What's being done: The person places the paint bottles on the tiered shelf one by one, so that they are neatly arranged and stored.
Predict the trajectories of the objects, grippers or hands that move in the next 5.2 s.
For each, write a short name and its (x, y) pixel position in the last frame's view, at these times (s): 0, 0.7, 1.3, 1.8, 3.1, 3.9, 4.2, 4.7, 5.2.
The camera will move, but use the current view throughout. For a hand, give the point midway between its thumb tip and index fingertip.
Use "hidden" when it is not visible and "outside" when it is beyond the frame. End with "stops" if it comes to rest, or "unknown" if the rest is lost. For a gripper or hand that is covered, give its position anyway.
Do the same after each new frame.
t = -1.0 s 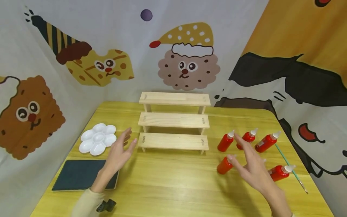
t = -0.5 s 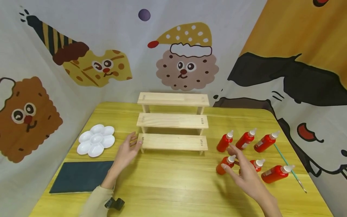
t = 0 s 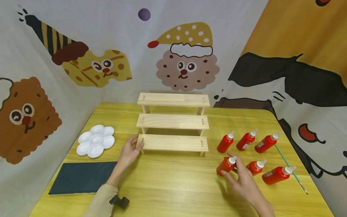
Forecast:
red paint bottle: (226, 166) (222, 161) (217, 146) (212, 131) (168, 92) (148, 87) stops
right hand: (226, 163) (225, 163) (218, 146) (213, 131) (167, 88) (146, 82) (146, 82) (153, 79) (166, 74)

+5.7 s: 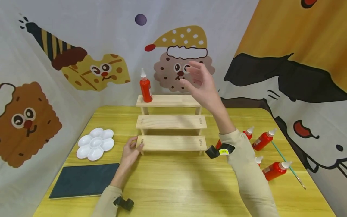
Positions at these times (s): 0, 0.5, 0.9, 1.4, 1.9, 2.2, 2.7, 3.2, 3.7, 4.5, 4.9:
red paint bottle: (257, 162) (257, 162) (257, 162) (257, 162) (257, 162) (257, 162) (253, 167) (252, 167) (251, 157) (240, 128) (230, 115)
right hand: (185, 72) (218, 81) (246, 91) (264, 114) (260, 140) (256, 149) (250, 159) (251, 164) (251, 153) (241, 126) (231, 111)

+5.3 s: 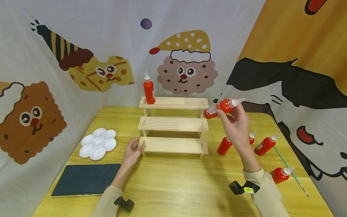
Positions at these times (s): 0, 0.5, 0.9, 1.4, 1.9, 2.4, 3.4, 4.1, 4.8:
red paint bottle: (220, 108) (203, 98) (190, 92) (176, 89) (171, 91) stops
right hand: (223, 104) (204, 94) (189, 88) (173, 85) (169, 86) (172, 83) (202, 85) (241, 99) (278, 119)

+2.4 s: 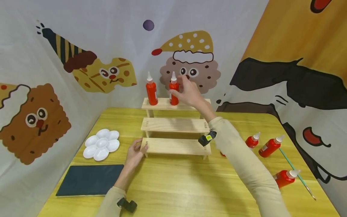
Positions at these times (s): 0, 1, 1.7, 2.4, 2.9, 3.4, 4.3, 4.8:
red paint bottle: (284, 178) (284, 178) (284, 178) (284, 178) (284, 178) (284, 178) (287, 178) (286, 171)
right hand: (174, 84) (205, 85) (244, 100) (282, 120) (292, 138) (292, 154) (287, 176) (285, 167)

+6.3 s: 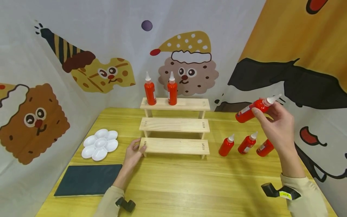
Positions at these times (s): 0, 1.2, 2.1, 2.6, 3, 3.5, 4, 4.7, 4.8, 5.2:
red paint bottle: (255, 109) (207, 92) (193, 92) stops
right hand: (260, 104) (207, 87) (192, 86) (194, 87) (211, 91) (227, 106) (230, 124) (228, 142) stops

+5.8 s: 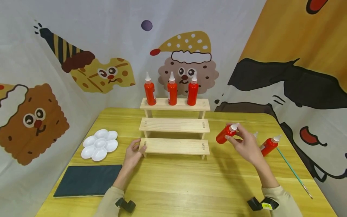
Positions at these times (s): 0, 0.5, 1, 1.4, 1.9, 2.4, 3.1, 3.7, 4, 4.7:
red paint bottle: (227, 134) (222, 122) (208, 112) (196, 108) (178, 107) (160, 112) (151, 114) stops
right hand: (227, 131) (223, 119) (210, 110) (196, 105) (177, 104) (159, 108) (147, 109) (157, 108) (168, 107) (201, 105)

